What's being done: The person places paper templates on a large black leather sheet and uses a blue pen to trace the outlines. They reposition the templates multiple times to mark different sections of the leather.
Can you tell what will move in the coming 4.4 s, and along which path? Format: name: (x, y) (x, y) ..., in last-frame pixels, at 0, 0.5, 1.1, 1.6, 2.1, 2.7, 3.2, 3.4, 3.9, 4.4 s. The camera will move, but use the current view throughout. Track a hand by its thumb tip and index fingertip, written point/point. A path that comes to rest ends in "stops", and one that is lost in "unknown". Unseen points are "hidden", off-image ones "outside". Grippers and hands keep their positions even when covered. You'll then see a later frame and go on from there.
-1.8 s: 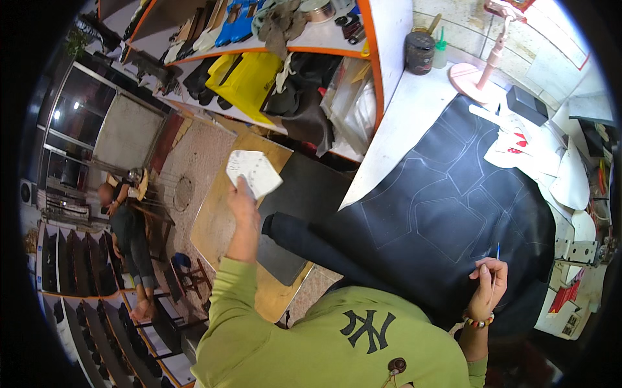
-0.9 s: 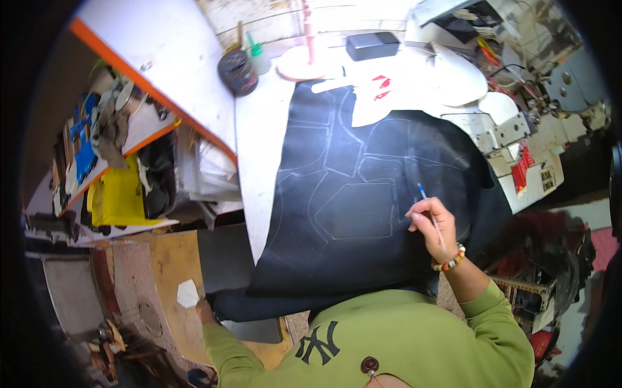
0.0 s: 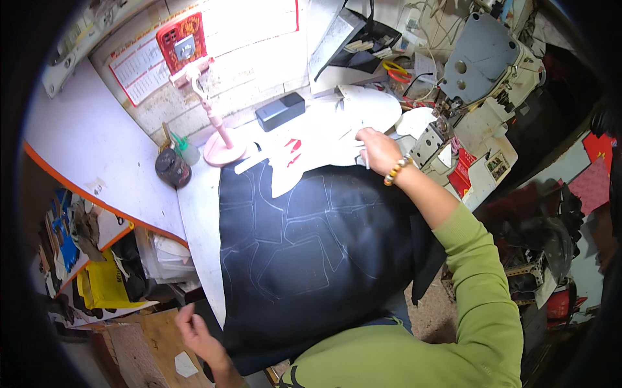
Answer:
blue-capped pen: (366, 155) (309, 131) (294, 126) hidden hidden hidden hidden (511, 243) hidden hidden
large white dome-shaped template: (372, 108) (372, 108) (372, 108) (367, 114) (334, 116) (297, 252) (304, 243) stops
large cream rounded template: (418, 122) (418, 122) (418, 122) (418, 122) (418, 122) (427, 131) (469, 137) (459, 225) (383, 273) (349, 283)
left hand: (195, 316)/(191, 307) (268, 304)/(266, 293) (283, 300)/(282, 288) (286, 300)/(288, 289) (271, 287)/(267, 264) (270, 271)/(251, 251) (293, 286)/(257, 258) (357, 306)/(314, 245) (356, 300)/(356, 300) (331, 308)/(334, 306)
right hand: (363, 151)/(359, 141) (313, 151)/(309, 137) (294, 138)/(293, 129) (388, 121)/(399, 120) (359, 141)/(364, 128) (436, 152)/(450, 149) (475, 166)/(482, 165) (491, 249)/(499, 246) (462, 189)/(465, 182) (457, 191)/(462, 184)

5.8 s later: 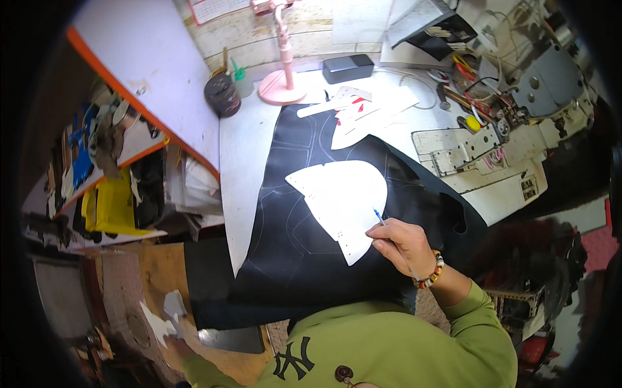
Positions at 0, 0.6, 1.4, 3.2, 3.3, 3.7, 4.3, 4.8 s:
blue-capped pen: (387, 230) (414, 174) (406, 126) hidden hidden (482, 220) (467, 233) (465, 236)
large cream rounded template: (157, 324) (187, 322) hidden (182, 326) (182, 326) (182, 326) (182, 326) hidden
long white template with narrow tail: (392, 103) (392, 103) (392, 103) (342, 76) (331, 79) (241, 167) (176, 258) (180, 312)
small white oblong template: hidden hidden (387, 124) (414, 103) (423, 107) stops
left hand: (172, 319)/(165, 318) (166, 309)/(162, 309) (374, 136)/(373, 126) (337, 127)/(338, 125) (323, 136)/(324, 133) (250, 213)/(247, 209) (199, 295)/(197, 289) (184, 315)/(179, 316)
right hand: (374, 241)/(373, 234) (394, 170)/(398, 162) (398, 128)/(401, 115) (414, 116)/(420, 100) (422, 142)/(428, 120) (452, 237)/(472, 212) (451, 230)/(467, 211) (447, 230)/(465, 210)

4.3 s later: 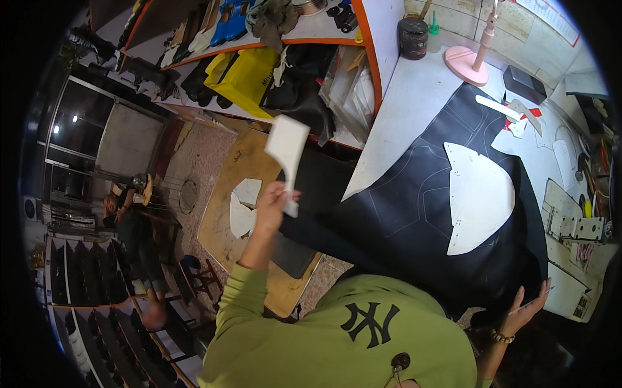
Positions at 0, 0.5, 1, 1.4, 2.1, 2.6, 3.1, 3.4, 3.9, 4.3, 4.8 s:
blue-capped pen: (533, 300) (534, 299) (540, 177) (507, 115) (545, 174) (533, 187) (544, 189) (552, 211) (499, 211) (393, 208) (473, 237)
long white template with narrow tail: (287, 150) (247, 200) stops
narrow white paper strip: (498, 108) (498, 108) (498, 108) (497, 112) (514, 91) (504, 118) (517, 119) (526, 119) stops
red fan-shaped template: (515, 124) (515, 124) (515, 124) (515, 124) (515, 124) (527, 161) (520, 136) (506, 120) (436, 112) (430, 111) (442, 112)
grey boomerang-shaped template: (526, 113) (526, 113) (526, 113) (532, 128) (540, 153) (540, 148) (527, 119) (515, 101) (507, 111) stops
left hand: (283, 195)/(286, 189) (249, 205)/(243, 203) (460, 141)/(467, 116) (478, 113)/(482, 98) (488, 98)/(491, 79) (524, 160)/(526, 136) (518, 115)/(515, 104) (498, 97)/(495, 88) (427, 91)/(425, 85) (417, 84)/(414, 89) (440, 97)/(433, 83)
right hand: (525, 287)/(545, 280) (526, 283)/(549, 276) (528, 177)/(534, 161) (501, 127)/(504, 101) (539, 178)/(542, 158) (525, 189)/(532, 173) (534, 184)/(544, 167) (539, 207)/(549, 189) (480, 226)/(492, 210) (383, 216)/(378, 192) (460, 242)/(471, 218)

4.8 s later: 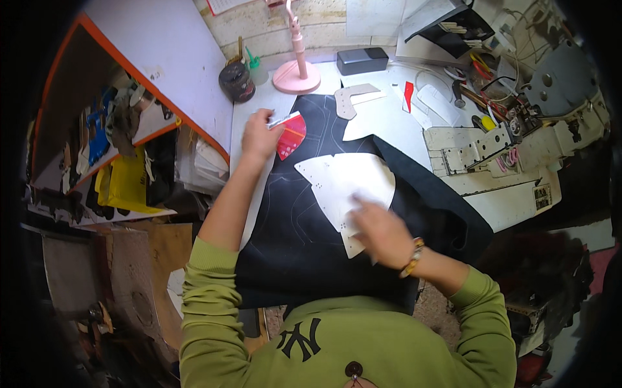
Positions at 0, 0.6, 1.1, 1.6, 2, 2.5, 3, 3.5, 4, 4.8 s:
blue-capped pen: (363, 228) (405, 198) (439, 225) (466, 247) (467, 235) (460, 228) (457, 223) (468, 246) (488, 267) (449, 130)
large black leather sheet: (345, 223) (345, 223) (345, 223) (345, 223) (345, 223) (345, 223) (345, 223) (354, 218) (353, 225) (337, 198)
large white dome-shaped template: (350, 194) (345, 196) (442, 111) (433, 131) stops
narrow white paper strip: (366, 98) (366, 98) hidden hidden hidden hidden (387, 94) (382, 81) hidden hidden
red fan-shaped template: (290, 134) (288, 127) (291, 134) (290, 138) (308, 140) (313, 133) (313, 133) (313, 133) (302, 140) (188, 146)
grey boomerang-shaped template: (347, 98) (347, 98) (347, 98) (355, 98) (361, 98) (368, 98) (374, 106) (395, 101) (395, 101) hidden
left hand: (282, 122)/(271, 113) (304, 167)/(296, 158) (293, 129)/(279, 111) (284, 138)/(268, 125) (301, 128)/(288, 108) (359, 108)/(348, 93) (371, 107)/(366, 102) (315, 118)/(301, 96) (286, 139)/(277, 131) (170, 146)/(163, 146)
right hand: (356, 238)/(350, 215) (377, 205)/(400, 168) (468, 126)/(473, 119) (442, 251)/(467, 225) (451, 235)/(466, 221) (443, 231)/(454, 221) (437, 233)/(447, 222) (428, 255)/(459, 238) (477, 266)/(485, 260) (444, 115)/(447, 107)

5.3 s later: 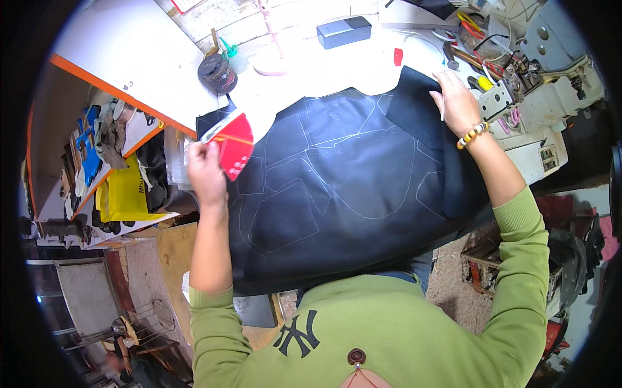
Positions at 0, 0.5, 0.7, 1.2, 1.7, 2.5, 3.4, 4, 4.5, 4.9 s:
blue-capped pen: (444, 92) (483, 234) (474, 248) (469, 240) (456, 254) hidden hidden hidden (453, 143) (459, 159)
large black leather sheet: (340, 184) (353, 189) (360, 187) (383, 185) (400, 186) (467, 199) (361, 193) (361, 193) (354, 208) (345, 218)
large white dome-shaped template: (432, 95) (432, 95) (432, 95) (432, 95) (432, 95) (432, 95) (432, 95) (432, 95) (411, 108) (402, 57)
red fan-shaped template: (232, 144) (269, 137) (269, 137) (269, 137) (269, 137) (269, 137) (292, 127) (350, 67) stops
left hand: (212, 143)/(211, 143) (308, 177)/(301, 150) (342, 214)/(348, 191) (464, 188)/(449, 179) (508, 163)/(507, 180) (473, 97)/(485, 114) (293, 148)/(278, 117) (344, 72)/(344, 63) (330, 175)/(336, 170) (329, 203)/(336, 195)
right hand: (432, 92)/(433, 71) (450, 243)/(480, 220) (439, 253)/(468, 238) (441, 238)/(475, 228) (433, 242)/(458, 246) (570, 203)/(573, 207) (514, 230)/(516, 227) (463, 158)/(467, 150) (446, 148)/(452, 144) (405, 113)/(406, 97)

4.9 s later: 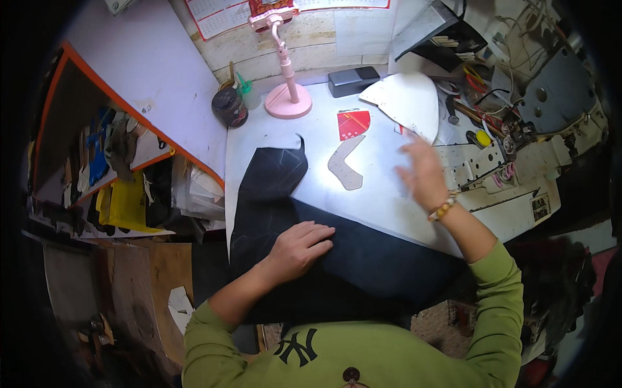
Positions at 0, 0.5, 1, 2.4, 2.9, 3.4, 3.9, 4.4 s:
blue-capped pen: (450, 213) (454, 232) (458, 251) hidden (447, 302) (457, 293) (414, 191) (454, 240)
large black leather sheet: (335, 262) (335, 253) (317, 256) (321, 254) (325, 264) (297, 290) (305, 274) (339, 252)
left hand: (321, 248)/(328, 242) (336, 197)/(345, 189) (199, 294)/(188, 292) (200, 329)/(190, 331) (216, 243)/(219, 233) (187, 310)/(189, 298) (162, 273)/(159, 261) (272, 272)/(266, 235)
right hand: (401, 169)/(404, 154) (419, 212)/(425, 186) (434, 272)/(453, 245) (303, 284)/(303, 256) (435, 313)/(443, 297) (450, 302)/(447, 301) (393, 194)/(406, 172) (433, 256)/(450, 225)

